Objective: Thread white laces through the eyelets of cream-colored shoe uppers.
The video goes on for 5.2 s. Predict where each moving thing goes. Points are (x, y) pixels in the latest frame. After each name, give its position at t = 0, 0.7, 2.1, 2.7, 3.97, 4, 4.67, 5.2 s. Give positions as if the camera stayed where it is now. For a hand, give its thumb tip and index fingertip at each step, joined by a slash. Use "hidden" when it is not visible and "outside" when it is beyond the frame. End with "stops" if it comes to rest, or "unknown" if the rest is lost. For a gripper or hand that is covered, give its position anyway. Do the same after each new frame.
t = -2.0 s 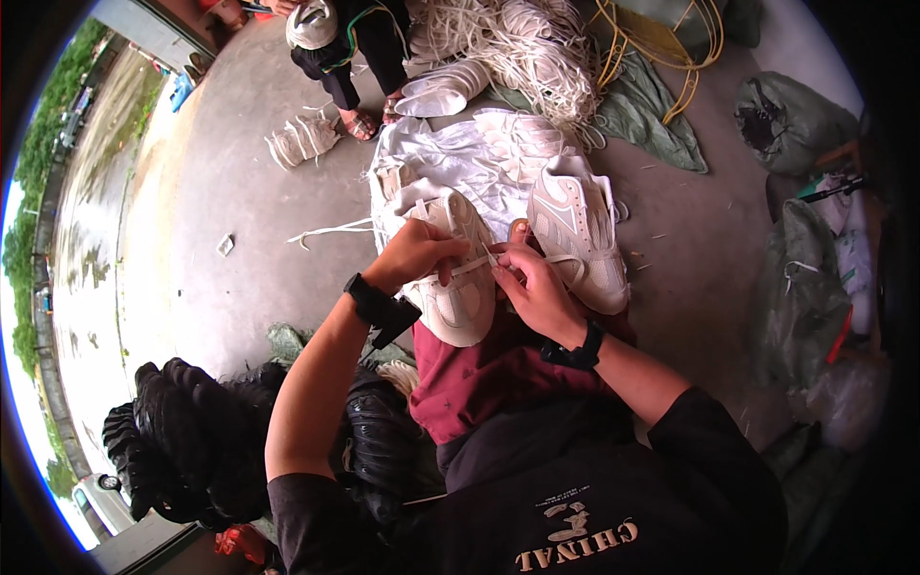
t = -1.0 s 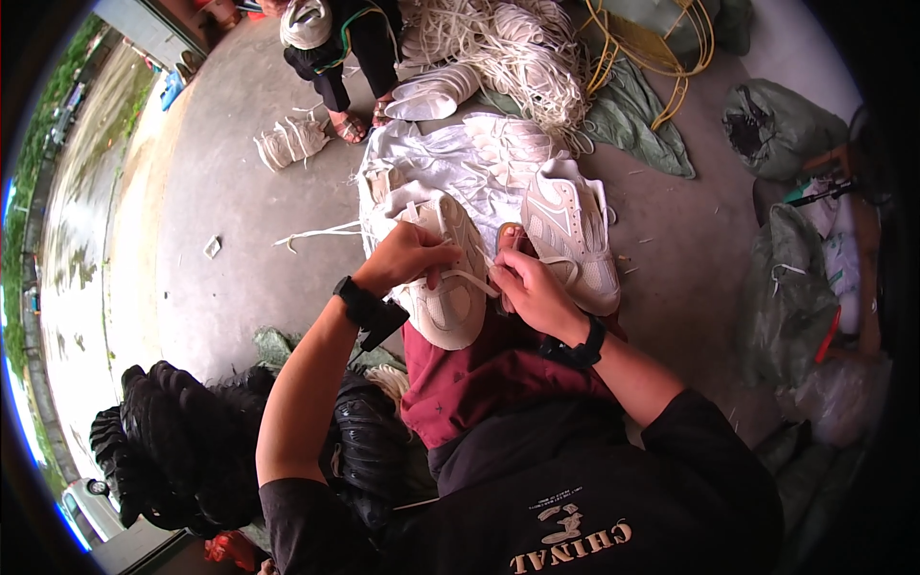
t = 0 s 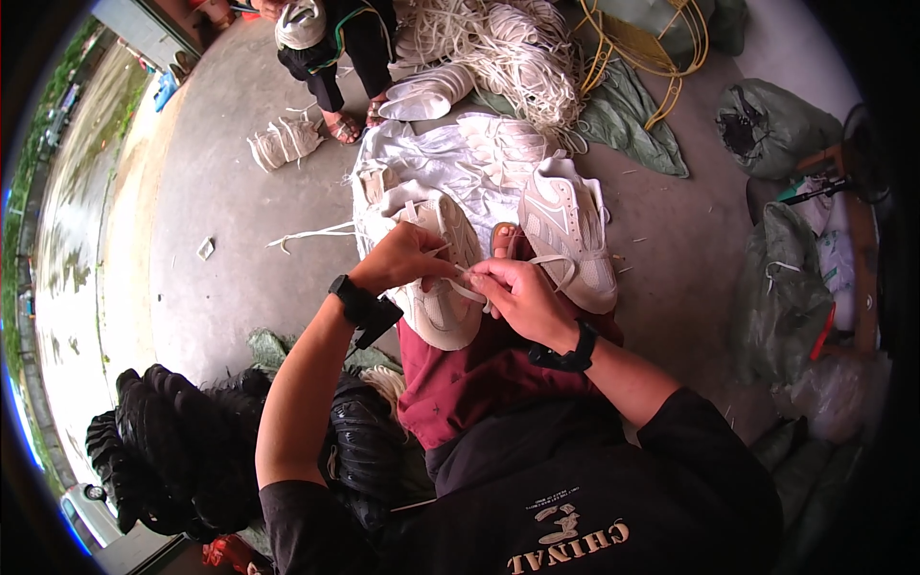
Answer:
cream shoe upper: (436, 270) (434, 272) (436, 274) (439, 265) (447, 252) (447, 253) (445, 260) (440, 264)
left hand: (455, 268)/(448, 273) (451, 271)/(450, 271) (452, 272)/(452, 272) (450, 265)/(458, 268) (473, 265)/(466, 274) (472, 266)/(467, 273) (470, 267)/(465, 276) (463, 272)/(462, 283)
right hand: (480, 277)/(475, 284) (477, 281)/(486, 285) (465, 276)/(470, 214) (454, 242)/(467, 192) (469, 240)/(462, 175) (468, 241)/(461, 175) (471, 264)/(463, 195) (475, 286)/(469, 206)

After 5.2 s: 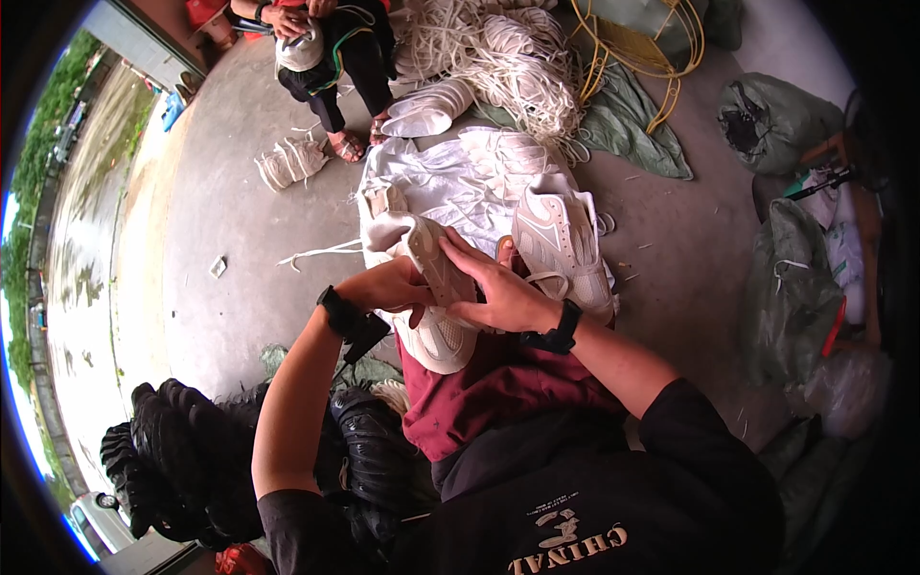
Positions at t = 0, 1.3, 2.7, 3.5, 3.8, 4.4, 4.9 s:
cream shoe upper: (424, 289) (423, 293) (430, 285) (437, 283) (436, 281) (439, 279) (442, 277)
left hand: (445, 296)/(446, 306) (449, 299)/(447, 309) (435, 291)/(423, 281) (436, 291)/(426, 284) (348, 247)/(347, 248) (437, 285)/(428, 278) (412, 273)/(407, 249)
right hand: (457, 309)/(450, 233) (454, 296)/(435, 222) (465, 310)/(466, 306) (473, 306)/(471, 303) (477, 305)/(475, 303) stops

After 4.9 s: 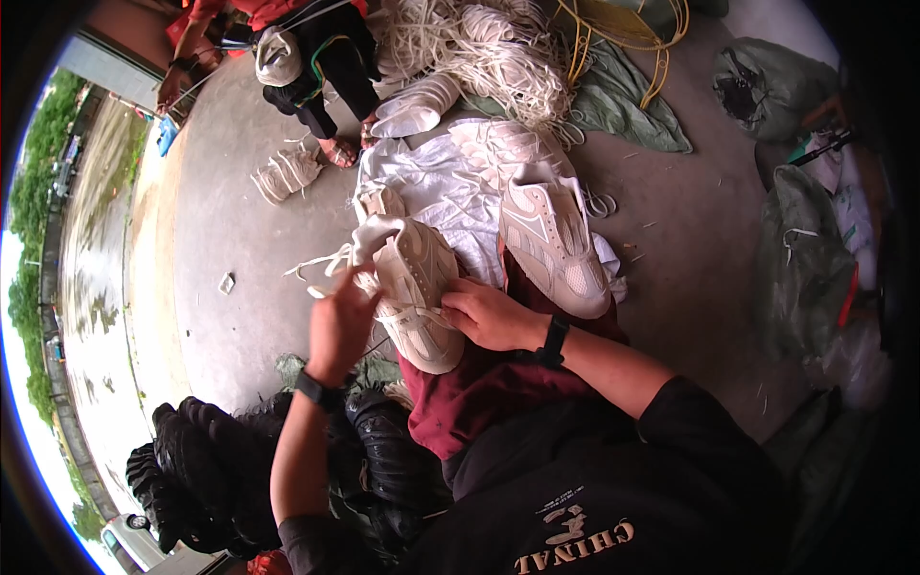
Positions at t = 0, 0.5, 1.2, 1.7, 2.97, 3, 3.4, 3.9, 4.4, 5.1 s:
cream shoe upper: (413, 290) (413, 290) (413, 291) (414, 291) (420, 287) (420, 287) (419, 286) (423, 287) (428, 288) (440, 286)
white shoelace: (421, 312) (420, 311) (431, 312) (414, 311) (412, 309) (412, 309) (407, 307) (410, 310) (439, 325) (445, 315)
left hand: (382, 290)/(375, 267) (360, 272)/(355, 272) (414, 297)/(403, 284) (379, 285)/(364, 268) (412, 301)/(401, 301) (412, 300)/(400, 301) (406, 289)/(392, 291) (403, 311)/(397, 299) (480, 409)/(487, 396) (410, 323)/(400, 322)
right hand: (451, 314)/(451, 309) (452, 313)/(449, 305) (447, 335)/(452, 306) (449, 333)/(460, 311) (417, 307)/(440, 245) (417, 307)/(440, 244) (419, 306)/(438, 247) (431, 313)/(444, 248) (448, 341)/(461, 331) (521, 352)/(520, 367)

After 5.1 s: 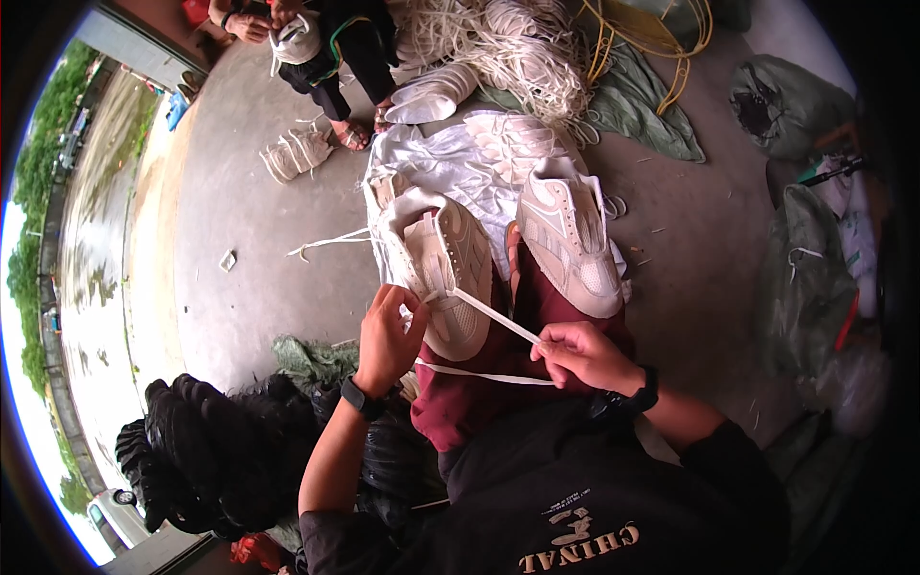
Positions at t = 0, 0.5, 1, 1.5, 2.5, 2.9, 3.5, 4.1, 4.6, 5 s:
cream shoe upper: (441, 273) (441, 273) (441, 273) (441, 273) (453, 272) (453, 261) (470, 254) (488, 265) (489, 277) (464, 304)
white shoelace: (467, 299) (488, 295) (509, 291) (543, 278) (556, 275) (536, 279) (445, 301) (369, 336) (311, 374) (295, 397)
left hand: (429, 305)/(418, 304) (442, 304)/(430, 303) (465, 313)/(455, 309) (508, 292)/(495, 285) (546, 289)/(534, 289) (495, 301)/(488, 308) (246, 373)/(246, 381) (142, 420)/(144, 426) (114, 459)/(116, 462) (112, 497)/(112, 494)
right hand: (545, 342)/(542, 358) (627, 331)/(632, 347) (670, 290)/(680, 303) (623, 257)/(628, 200) (592, 249)/(611, 182) (584, 251)/(606, 181) (574, 265)/(597, 196) (524, 312)/(541, 245) (509, 330)/(521, 273) (485, 355)/(493, 294)

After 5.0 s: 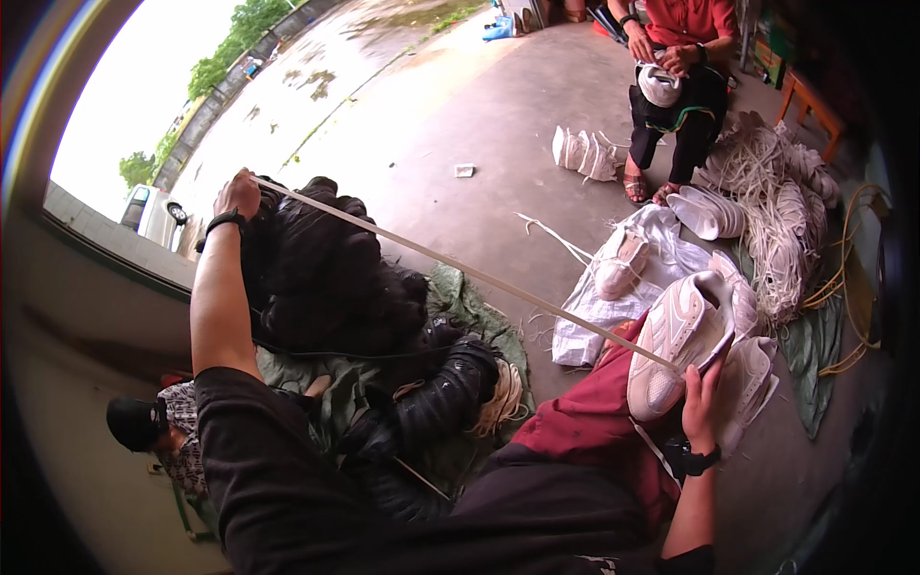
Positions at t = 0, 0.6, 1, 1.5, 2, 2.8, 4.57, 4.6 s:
cream shoe upper: (678, 344) (680, 358) (673, 321) (691, 316) (694, 317) (702, 322) (691, 316) (691, 315)
white shoelace: (517, 293) (518, 312) (537, 316) (613, 374) (676, 384) (685, 389) (644, 384) (644, 384)
left hand: (254, 171)/(252, 172) (256, 191)/(263, 190) (256, 183)/(251, 179) (380, 170)/(385, 171) (655, 327)/(646, 329) (667, 335)/(655, 336) (660, 332)/(688, 311) (661, 332)/(689, 312)
right hand: (699, 368)/(725, 341) (701, 384)/(731, 356) (685, 338)/(708, 298) (657, 397)/(666, 395) (660, 496)/(664, 480) (681, 477)/(683, 462) (678, 326)/(722, 308) (678, 327)/(721, 308)

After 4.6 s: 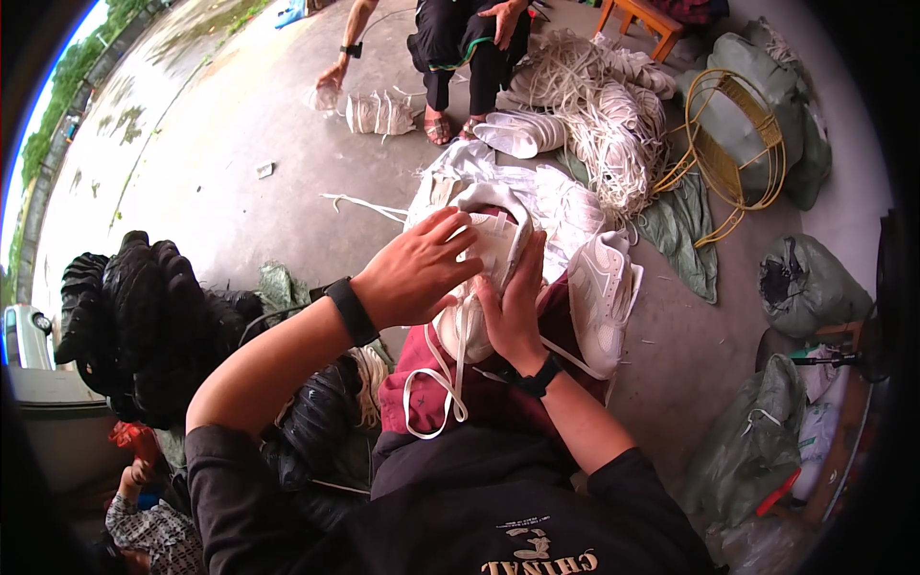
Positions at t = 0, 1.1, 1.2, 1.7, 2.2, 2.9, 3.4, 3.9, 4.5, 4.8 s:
cream shoe upper: (480, 270) (498, 272) (501, 271) (506, 278) (500, 284) (497, 277) (480, 274) (466, 274) (456, 277) (450, 279)
white shoelace: (457, 367) (470, 369) (470, 368) (476, 375) (470, 379) (470, 372) (455, 364) (447, 343) (468, 292) (485, 294)
left hand: (458, 296)/(488, 259) (463, 289)/(486, 289) (461, 288)/(482, 288) (472, 287)/(471, 281) (473, 287)/(466, 279) (490, 266)/(489, 260) (457, 311)/(444, 306) (452, 300)/(442, 312) (446, 297)/(438, 312) (440, 296)/(432, 313)
right hand: (485, 278)/(541, 236) (492, 276)/(550, 235) (492, 276)/(549, 235) (497, 278)/(552, 236) (491, 281)/(548, 240) (497, 275)/(548, 233) (491, 283)/(481, 263) (469, 287)/(475, 281) (588, 256)/(592, 230) (743, 288)/(741, 274)

